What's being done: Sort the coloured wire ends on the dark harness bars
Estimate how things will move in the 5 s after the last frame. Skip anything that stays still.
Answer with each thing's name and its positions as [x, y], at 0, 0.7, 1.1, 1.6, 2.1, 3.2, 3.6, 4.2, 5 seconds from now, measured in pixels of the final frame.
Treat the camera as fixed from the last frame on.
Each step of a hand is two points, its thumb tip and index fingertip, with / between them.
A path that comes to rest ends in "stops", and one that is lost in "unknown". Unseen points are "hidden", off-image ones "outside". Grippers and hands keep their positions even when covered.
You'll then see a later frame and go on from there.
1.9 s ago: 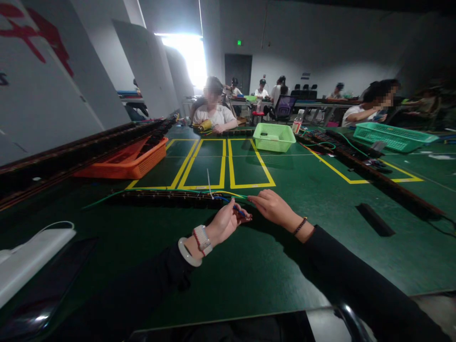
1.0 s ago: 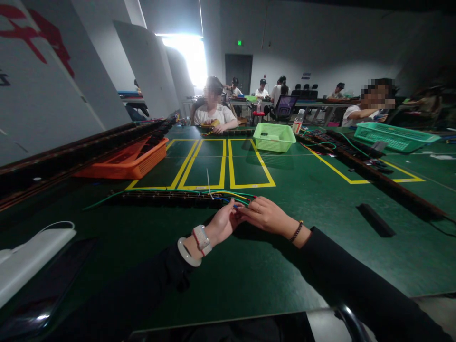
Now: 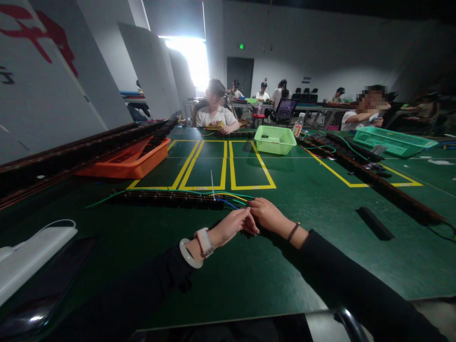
left hand: [252, 211]/[255, 223] [252, 211]/[255, 222] [253, 210]/[255, 222] [253, 211]/[255, 221] [245, 206]/[251, 209] [238, 200]/[246, 202] [238, 199]/[244, 206] [237, 200]/[248, 198] [238, 199]/[250, 199]
right hand: [249, 213]/[250, 217] [248, 213]/[241, 201] [246, 213]/[243, 195] [246, 208]/[245, 203] [245, 205]/[246, 203] [246, 210]/[242, 207] [247, 209]/[243, 209] [249, 202]/[248, 198] [244, 211]/[238, 207]

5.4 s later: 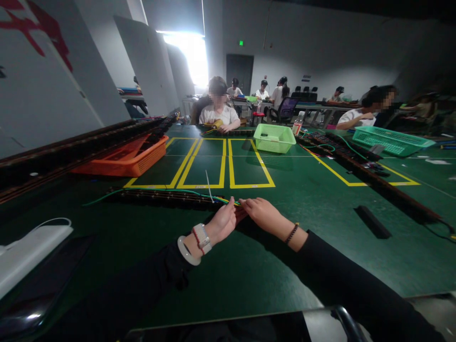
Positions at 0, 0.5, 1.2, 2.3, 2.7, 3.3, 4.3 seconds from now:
left hand: [238, 198]/[247, 198] [237, 199]/[245, 200] [236, 199]/[242, 205] stops
right hand: [248, 210]/[239, 203] [251, 213]/[239, 206] [248, 219]/[244, 217] [252, 197]/[249, 194] [252, 227]/[247, 211] [250, 223]/[239, 224] [253, 209]/[245, 206]

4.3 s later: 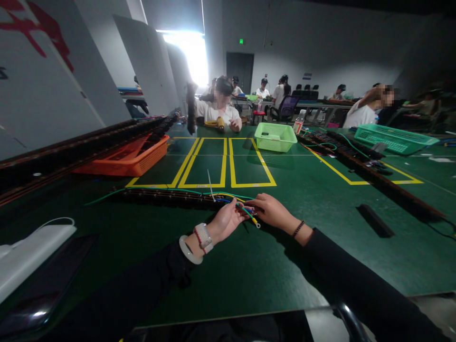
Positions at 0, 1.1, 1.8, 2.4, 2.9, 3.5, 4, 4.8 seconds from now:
left hand: [237, 199]/[243, 204] [236, 198]/[242, 205] [236, 198]/[244, 203] [250, 204]/[254, 219] [252, 206]/[255, 221] [252, 207]/[255, 222] [238, 197]/[251, 206] [233, 197]/[235, 199]
right hand: [254, 208]/[247, 205] [255, 203]/[249, 201] [248, 219]/[241, 207] [252, 208]/[250, 215] [250, 204]/[246, 202] [233, 204]/[237, 201] [236, 198]/[241, 202] [237, 210]/[231, 200]

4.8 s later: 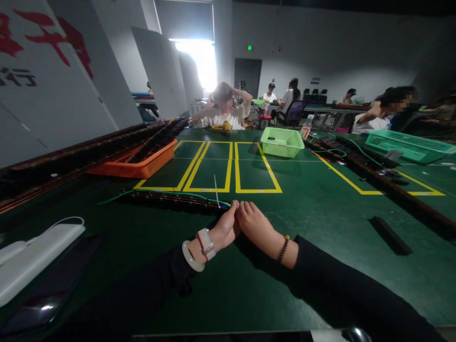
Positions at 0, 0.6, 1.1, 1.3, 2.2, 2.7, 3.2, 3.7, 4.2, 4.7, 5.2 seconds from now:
left hand: [238, 203]/[240, 205] [240, 202]/[253, 202] [238, 202]/[252, 205] [240, 203]/[250, 205] [240, 203]/[247, 207] [241, 203]/[244, 209] stops
right hand: [241, 216]/[236, 206] [245, 215]/[249, 222] [246, 213]/[249, 218] [250, 213]/[248, 215] [255, 228]/[256, 223] [258, 229]/[257, 228] [262, 194]/[263, 195] [258, 200]/[263, 195] [243, 226]/[249, 222] [253, 219]/[252, 220] [259, 206]/[259, 207]

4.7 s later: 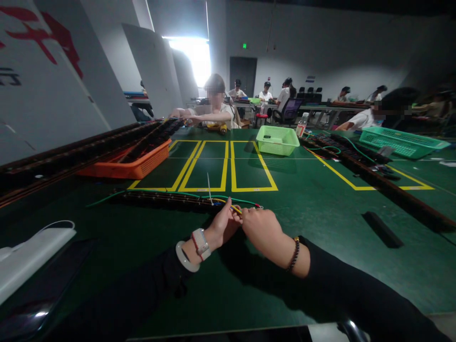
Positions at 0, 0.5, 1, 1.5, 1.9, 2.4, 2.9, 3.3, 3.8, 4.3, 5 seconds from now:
left hand: [233, 199]/[238, 208] [233, 201]/[238, 209] [237, 205]/[238, 210] [236, 205]/[239, 210] [238, 204]/[242, 210] [235, 203]/[242, 211] [235, 202]/[241, 211] [235, 202]/[244, 210] [245, 206]/[254, 237] [248, 209]/[255, 241] [249, 209]/[257, 235]
right hand: [248, 217]/[247, 218] [254, 204]/[254, 206] [255, 210]/[255, 213] [251, 215]/[254, 214] [253, 228]/[242, 216] [260, 214]/[254, 216] [248, 216]/[251, 216] [252, 217]/[242, 214] [249, 216]/[246, 220] [243, 205]/[241, 197] [238, 210]/[239, 209]

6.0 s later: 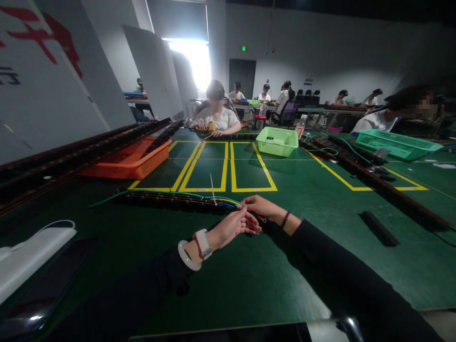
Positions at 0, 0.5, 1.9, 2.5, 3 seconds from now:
dark harness bar with coloured wires: [193, 201] [210, 198] [272, 122] [275, 140] [275, 142]
left hand: [247, 206]/[256, 222] [242, 209]/[243, 208] [245, 213]/[248, 205] [244, 214]/[247, 207] [245, 214]/[248, 209]
right hand: [238, 208]/[240, 212] [266, 203]/[269, 205] [301, 131]/[310, 120] [291, 145]/[304, 141] [295, 145]/[298, 141]

